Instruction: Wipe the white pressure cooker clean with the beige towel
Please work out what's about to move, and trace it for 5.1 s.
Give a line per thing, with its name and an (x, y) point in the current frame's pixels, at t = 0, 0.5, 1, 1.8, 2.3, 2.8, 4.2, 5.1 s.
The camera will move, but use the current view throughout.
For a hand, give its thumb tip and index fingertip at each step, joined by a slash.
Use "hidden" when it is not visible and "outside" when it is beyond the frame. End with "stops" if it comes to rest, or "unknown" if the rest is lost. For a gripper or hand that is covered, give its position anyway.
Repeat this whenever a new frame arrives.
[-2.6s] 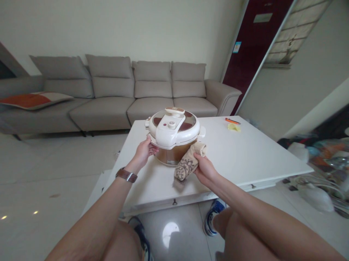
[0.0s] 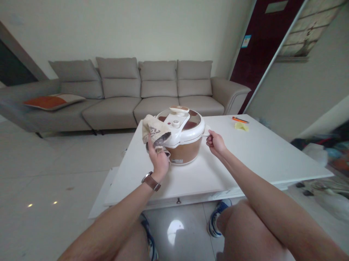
beige patterned towel: (155, 131) (150, 120) (152, 123) (155, 127) (174, 124) (165, 120) (191, 136) (190, 143)
white and brown pressure cooker: (181, 136) (177, 134) (174, 134) (186, 135) (190, 139) (189, 125) stops
left hand: (164, 143)/(160, 134) (152, 128)/(151, 124) unknown
right hand: (207, 129)/(212, 136) (200, 139)/(201, 146) (193, 136)/(198, 145) (200, 140)/(202, 152) (200, 140)/(200, 152) (213, 134)/(207, 147) (208, 138)/(211, 141) (203, 143)/(203, 137)

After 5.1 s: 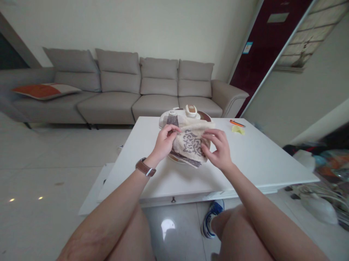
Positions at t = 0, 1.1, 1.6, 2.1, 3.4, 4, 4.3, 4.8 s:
beige patterned towel: (189, 143) (187, 143) (186, 143) (188, 142) (181, 125) (152, 111) (185, 111) (185, 110)
left hand: (176, 133)/(179, 133) (180, 128)/(177, 129) (176, 126)/(178, 121) (178, 155)/(194, 139) (173, 138)/(181, 123) (153, 120)/(153, 111) (183, 116)/(182, 109) (179, 115)/(178, 105)
right hand: (202, 144)/(202, 138) (196, 146)/(193, 139) (197, 147)/(191, 140) (198, 147)/(193, 140) (213, 140)/(210, 136) (211, 139)/(209, 136) (208, 140)/(205, 137) (221, 141)/(217, 138)

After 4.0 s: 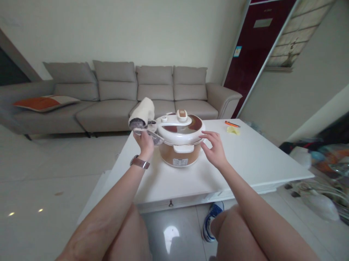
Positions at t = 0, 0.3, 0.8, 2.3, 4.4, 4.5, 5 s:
beige patterned towel: (144, 117) (176, 115) (175, 115) hidden hidden (162, 150) (159, 148)
left hand: (145, 126)/(145, 118) (175, 121)/(174, 114) (170, 119)/(169, 111) unknown
right hand: (201, 142)/(199, 139) (198, 143)/(196, 140) (210, 142)/(206, 140) (218, 158)/(215, 156) (204, 162)/(201, 162) (203, 163)/(201, 163) (199, 165)/(197, 166)

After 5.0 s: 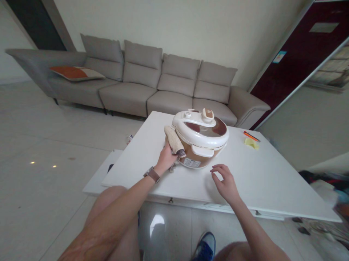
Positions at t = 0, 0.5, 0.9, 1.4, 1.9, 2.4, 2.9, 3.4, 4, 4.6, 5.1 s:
beige patterned towel: (174, 144) (180, 155) (176, 156) (199, 177) (200, 172) (189, 165) (157, 145) (175, 142) (181, 141) (180, 139) (171, 143)
left hand: (179, 153)/(176, 140) (182, 164)/(183, 157) (179, 163)/(178, 158) (199, 184)/(203, 177) (191, 180)/(202, 169) (185, 167)/(188, 157) (155, 142)/(152, 138) (178, 150)/(174, 139) (180, 152)/(180, 139) (179, 151)/(180, 141) (173, 148)/(173, 141)
right hand: (214, 173)/(211, 173) (215, 174)/(212, 175) (216, 175)/(213, 176) (225, 170)/(222, 170) (230, 172)/(227, 172) (228, 174)/(225, 175) (222, 174)/(219, 174) (216, 174)/(213, 175) (218, 175)/(215, 176) (217, 176)/(214, 177) (216, 177)/(213, 177)

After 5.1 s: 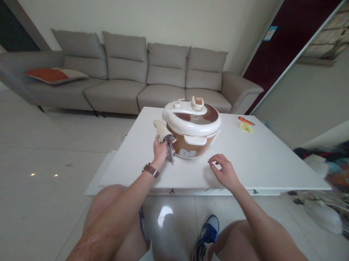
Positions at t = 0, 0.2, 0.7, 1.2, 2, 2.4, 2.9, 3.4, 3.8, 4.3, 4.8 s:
beige patterned towel: (164, 136) (165, 140) (170, 135) (166, 121) (193, 138) (196, 141) (180, 144) (201, 164) (205, 169) (202, 183) (205, 171)
left hand: (167, 141)/(166, 135) (167, 143)/(166, 137) (172, 146)/(170, 135) (168, 133)/(168, 121) (188, 149)/(199, 143) (194, 154)/(205, 148) (180, 150)/(176, 142) (200, 165)/(196, 151) (205, 170)/(212, 161) (204, 175)/(208, 168) (201, 158)/(208, 156)
right hand: (211, 164)/(208, 165) (212, 163)/(208, 164) (209, 160)/(208, 146) (204, 161)/(203, 145) (215, 152)/(214, 145) (219, 150)/(218, 145) (218, 152)/(216, 146) (225, 149)/(223, 145) (229, 148)/(227, 146) (228, 149)/(225, 148) (218, 151)/(204, 156)

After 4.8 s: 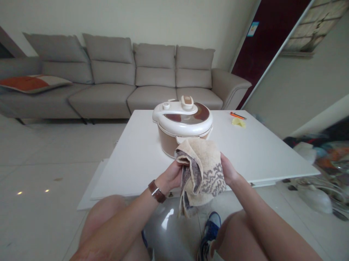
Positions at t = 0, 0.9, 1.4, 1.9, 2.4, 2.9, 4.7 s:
beige patterned towel: (200, 172) (208, 165) (210, 164) (219, 113) (201, 112) (228, 106) hidden
left hand: (195, 159)/(202, 156) (190, 168)/(197, 159) (186, 159)/(193, 153) (175, 146)/(179, 153) (168, 143)/(172, 147) (166, 142)/(170, 145) (172, 145)/(174, 148)
right hand: (212, 149)/(198, 156) (223, 150)/(211, 151) unknown

